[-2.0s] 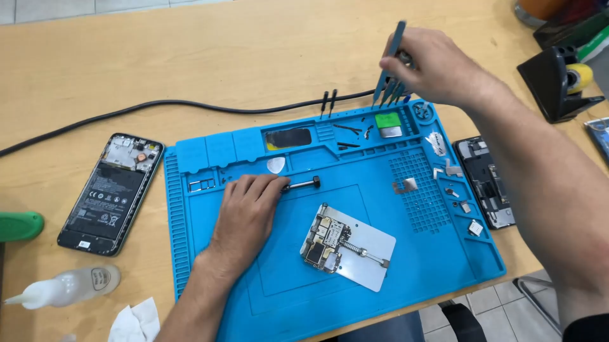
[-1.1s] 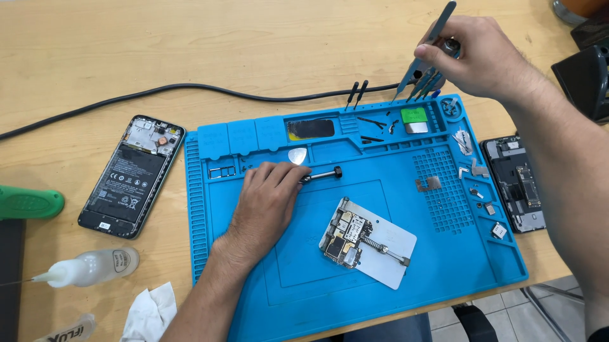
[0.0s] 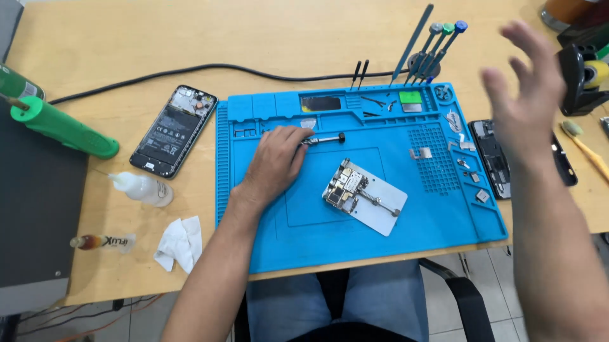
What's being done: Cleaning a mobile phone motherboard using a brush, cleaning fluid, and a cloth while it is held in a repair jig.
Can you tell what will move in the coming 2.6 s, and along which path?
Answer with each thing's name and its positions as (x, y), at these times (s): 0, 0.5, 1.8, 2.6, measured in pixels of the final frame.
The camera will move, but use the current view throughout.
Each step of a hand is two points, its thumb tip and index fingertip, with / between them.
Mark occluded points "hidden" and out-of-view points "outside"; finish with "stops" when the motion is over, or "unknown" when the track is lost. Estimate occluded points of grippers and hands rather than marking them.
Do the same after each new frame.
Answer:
metal repair jig with motherboard: (364, 197) (360, 201) (357, 227) (357, 227)
left hand: (306, 145)/(313, 133) (319, 163)/(333, 171) (316, 320)/(317, 314) (321, 320)/(319, 308)
right hand: (487, 62)/(510, 24) (503, 267)/(498, 260) (456, 240)/(463, 226) (458, 263)/(456, 232)

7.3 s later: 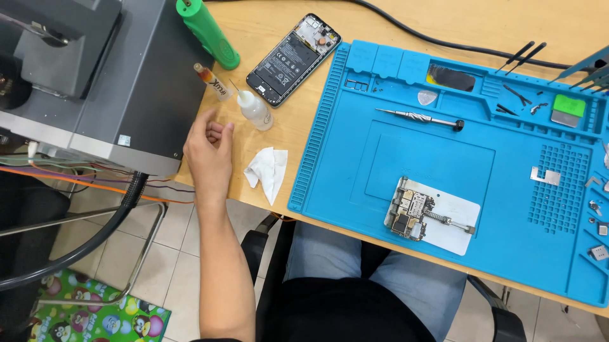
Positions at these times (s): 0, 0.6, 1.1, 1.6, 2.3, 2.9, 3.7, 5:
flux syringe: (213, 82) (215, 86) (321, 200) (386, 232) (408, 246) (387, 258) (376, 274) (402, 300)
white cloth: (267, 171) (267, 171) (267, 171) (267, 171) (310, 189) (383, 226) (389, 238) (387, 266)
left hand: (230, 124)/(216, 110) (230, 94)/(217, 85) (335, 233)/(318, 223) (384, 268)/(364, 259) (297, 190)/(300, 182) (370, 225)/(371, 225) (379, 256)/(393, 236) (388, 275)/(396, 266)

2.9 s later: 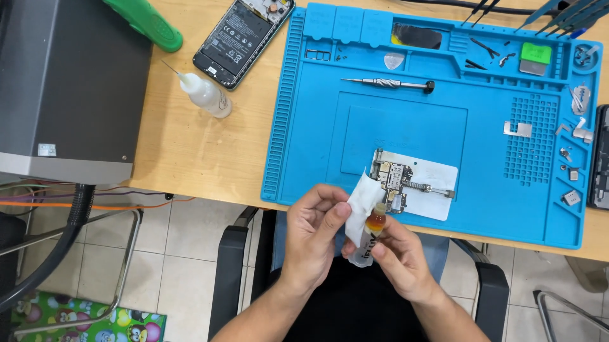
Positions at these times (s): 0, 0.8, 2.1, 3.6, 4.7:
flux syringe: (369, 237) (361, 253) (389, 277) hidden (382, 250)
white cloth: (362, 203) (368, 216) (370, 246) (365, 237) (352, 248)
left hand: (348, 205)/(349, 205) (360, 237)/(373, 213) (371, 255)/(379, 244) (369, 236)/(369, 216) (349, 248)/(353, 235)
right hand: (375, 248)/(356, 220) (365, 254)/(363, 233) (402, 274)/(375, 279) (370, 255)/(375, 233) (364, 283)/(371, 233)

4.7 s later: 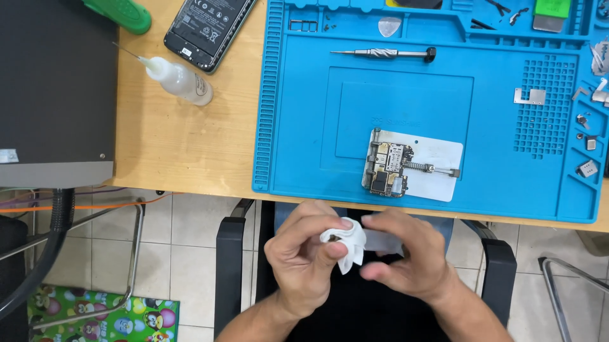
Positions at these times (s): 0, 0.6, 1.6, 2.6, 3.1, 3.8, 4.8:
flux syringe: (381, 241) (386, 254) (405, 271) (393, 281) (393, 280) (306, 149) (301, 133)
white cloth: (346, 243) (358, 243) (232, 135) stops
left hand: (342, 245)/(347, 228) (359, 239)/(365, 230) (252, 166)/(233, 136) (381, 282)/(384, 290) (387, 287)/(388, 291) (310, 150)/(300, 136) (308, 137)/(301, 120)
right hand: (364, 275)/(370, 221) (383, 261)/(366, 239) (422, 262)/(382, 278) (411, 285)/(379, 279) (410, 276)/(371, 286) (503, 190)/(514, 156) outside

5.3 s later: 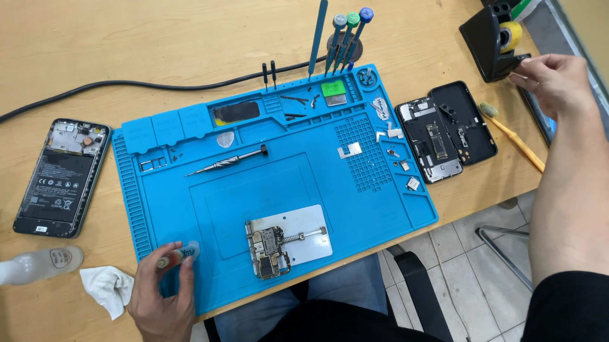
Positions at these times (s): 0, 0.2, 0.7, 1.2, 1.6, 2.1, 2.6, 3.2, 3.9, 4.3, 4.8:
flux syringe: (178, 256) (177, 260) (259, 313) (261, 341) (269, 331) (268, 332) (270, 338) (278, 333) outside (287, 330) (290, 328)
left hand: (186, 255)/(173, 244) (183, 258)/(172, 247) (269, 323)/(261, 284) outside/(268, 307) (274, 338)/(263, 308) (267, 339)/(260, 309) outside/(270, 313) outside/(278, 313) outside/(291, 327) outside/(273, 335) (291, 330)/(278, 327)
right hand: (520, 63)/(521, 69) (540, 51)/(536, 51) (343, 294)/(323, 259) (313, 338)/(292, 276) (310, 338)/(287, 276) (291, 332)/(261, 262) (280, 316)/(283, 326) outside/(280, 312) (298, 335)/(275, 330) (293, 333)/(280, 318) (291, 329)/(279, 321)

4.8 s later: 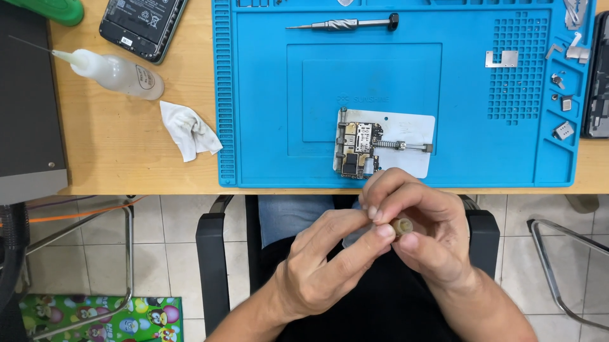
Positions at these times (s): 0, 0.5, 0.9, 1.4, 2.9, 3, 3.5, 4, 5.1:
flux syringe: (394, 233) (372, 250) (371, 260) (368, 278) (357, 252) (352, 251) (345, 249) (320, 239) (58, 124)
left hand: (384, 236)/(385, 226) (365, 250)/(362, 240) (355, 254)/(357, 269) (385, 274)/(389, 291) (367, 263)/(352, 230) (362, 263)/(351, 230) (342, 254)/(346, 226) (306, 241)/(323, 198) (215, 158)/(203, 150)
right hand: (403, 234)/(378, 222) (402, 254)/(397, 233) (401, 266)/(391, 246) (402, 278)/(385, 266) (375, 256)/(358, 232) (374, 259)/(372, 238) (384, 270)/(368, 242) (396, 291)/(375, 231) (500, 238)/(464, 229)

